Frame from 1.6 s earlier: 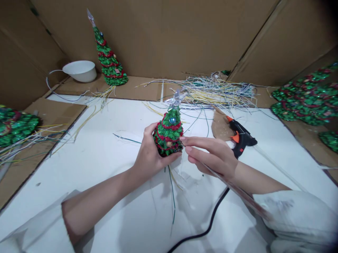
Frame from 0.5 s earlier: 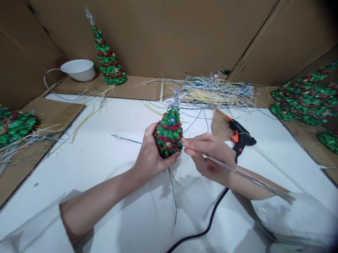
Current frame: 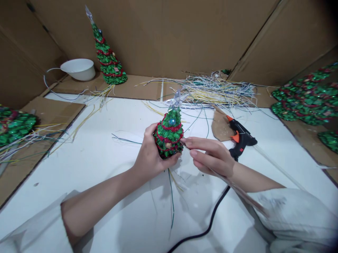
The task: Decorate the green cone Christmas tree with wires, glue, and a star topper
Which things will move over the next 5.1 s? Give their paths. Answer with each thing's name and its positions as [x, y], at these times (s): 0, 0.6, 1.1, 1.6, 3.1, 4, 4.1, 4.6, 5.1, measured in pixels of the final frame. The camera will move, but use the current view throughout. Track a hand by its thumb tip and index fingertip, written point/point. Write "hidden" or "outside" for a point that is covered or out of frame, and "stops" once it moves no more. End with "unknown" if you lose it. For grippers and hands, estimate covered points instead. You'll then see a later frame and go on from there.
long flat reddish metal tweezers: [227, 182] [228, 180] [225, 186] [225, 182] [225, 188] [211, 200] [210, 202] [233, 185] [233, 183]
right hand: [194, 163]/[188, 157] [193, 166]/[184, 160] [187, 164]/[183, 159] [190, 167]/[185, 161] [189, 166]/[182, 162] [182, 160]/[181, 161] [181, 160]/[180, 162] [190, 163]/[185, 158] [189, 161]/[185, 154]

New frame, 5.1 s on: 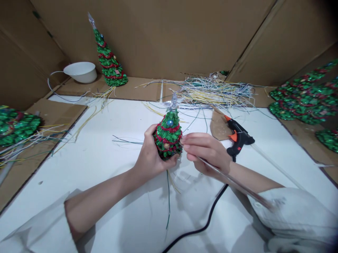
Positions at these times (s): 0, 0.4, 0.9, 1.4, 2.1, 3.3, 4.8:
long flat reddish metal tweezers: [227, 177] [225, 180] [213, 186] [221, 137] [216, 176] [210, 194] [219, 142]
right hand: [186, 158]/[183, 151] [181, 158]/[177, 155] [179, 162]/[177, 158] [186, 139]/[183, 141] [185, 161]/[178, 154] [181, 161]/[177, 162] [193, 133]/[192, 140]

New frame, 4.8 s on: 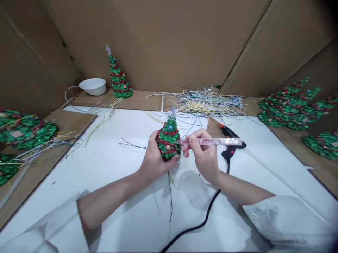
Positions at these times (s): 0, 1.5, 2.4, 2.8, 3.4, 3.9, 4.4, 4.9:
green cone Christmas tree with star: [169, 138] [169, 139] [169, 130] [169, 131] [169, 131] [171, 135] stops
long flat reddish metal tweezers: [210, 142] [216, 143] [197, 129] [215, 141] [210, 129] [216, 140] [246, 126] [217, 148]
left hand: [178, 157]/[161, 131] [177, 156]/[161, 132] [177, 147]/[160, 126] [177, 148]/[160, 126] [177, 148]/[159, 125] [166, 144]/[170, 144] [146, 120]/[147, 132] [158, 130]/[153, 116]
right hand: [190, 136]/[189, 142] [188, 137]/[189, 145] [188, 122]/[185, 131] [187, 134]/[186, 136] [194, 124]/[191, 132] [191, 134]/[187, 139] [216, 116]/[209, 122] [187, 142]/[183, 140]

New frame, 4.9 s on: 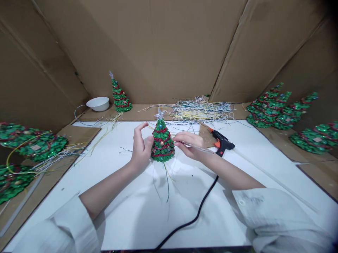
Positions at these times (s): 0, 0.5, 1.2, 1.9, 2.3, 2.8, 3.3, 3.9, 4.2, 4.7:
green cone Christmas tree with star: [162, 141] [162, 140] [162, 140] [161, 141] [161, 141] [161, 141] [161, 141] [162, 144] [156, 143] [153, 144]
long flat reddish metal tweezers: [194, 146] [191, 147] [198, 131] [190, 144] stops
thin yellow and white wire strands: [151, 128] [151, 128] [151, 128] [151, 128] [151, 128] [180, 117] [174, 120] [180, 101] [181, 105] [188, 109]
left hand: [151, 136]/[147, 125] [168, 152]/[154, 128] [167, 150]/[154, 129] [148, 132]/[151, 132] [149, 134]/[149, 136] [150, 122]/[150, 122] [152, 119]/[153, 118] [165, 122]/[168, 123] [160, 119]/[157, 119] [157, 116]/[154, 111]
right hand: [175, 145]/[171, 142] [174, 147]/[170, 146] [181, 129]/[180, 135] [188, 144]/[193, 149] [190, 134]/[192, 138] [181, 119]/[181, 107] [180, 122]/[177, 129] [189, 115]/[182, 101] [193, 109]/[185, 109] [196, 107]/[190, 112]

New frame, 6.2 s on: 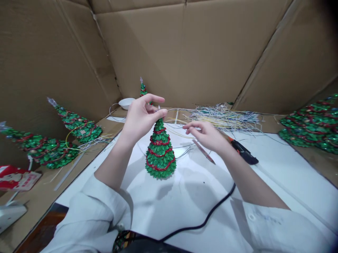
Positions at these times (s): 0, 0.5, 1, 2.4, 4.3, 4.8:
green cone Christmas tree with star: [160, 150] [167, 151] [169, 161] [174, 143] [159, 161] [158, 153]
thin yellow and white wire strands: [181, 127] [179, 133] [180, 135] [196, 119] [187, 112] [191, 121]
left hand: [168, 111]/[165, 103] [175, 115]/[176, 100] [177, 122]/[185, 109] [159, 143]/[167, 146] [181, 132]/[186, 133] unknown
right hand: [191, 129]/[183, 130] [172, 137]/[170, 135] [169, 139]/[171, 143] [190, 120]/[192, 127] [198, 129]/[182, 117] [191, 116]/[184, 124]

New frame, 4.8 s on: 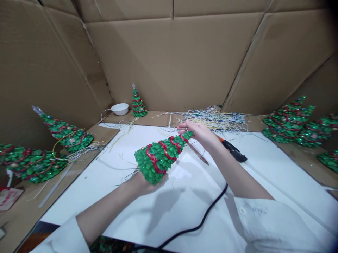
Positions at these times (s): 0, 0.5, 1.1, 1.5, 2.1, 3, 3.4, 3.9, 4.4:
green cone Christmas tree with star: [153, 157] [150, 147] [151, 148] [152, 150] [153, 150] [153, 154] [154, 155] [157, 155] [157, 155]
thin yellow and white wire strands: [183, 124] [199, 114] [186, 122] [179, 135] [177, 139] [175, 144] [173, 149] [185, 143] [173, 145]
right hand: [184, 120]/[178, 127] [197, 116]/[194, 118] [190, 122]/[188, 127] [182, 135]/[179, 138] [184, 139]/[176, 143] [173, 145]/[171, 148] [168, 146]/[168, 149] [173, 149]/[170, 150] [175, 146]/[172, 148]

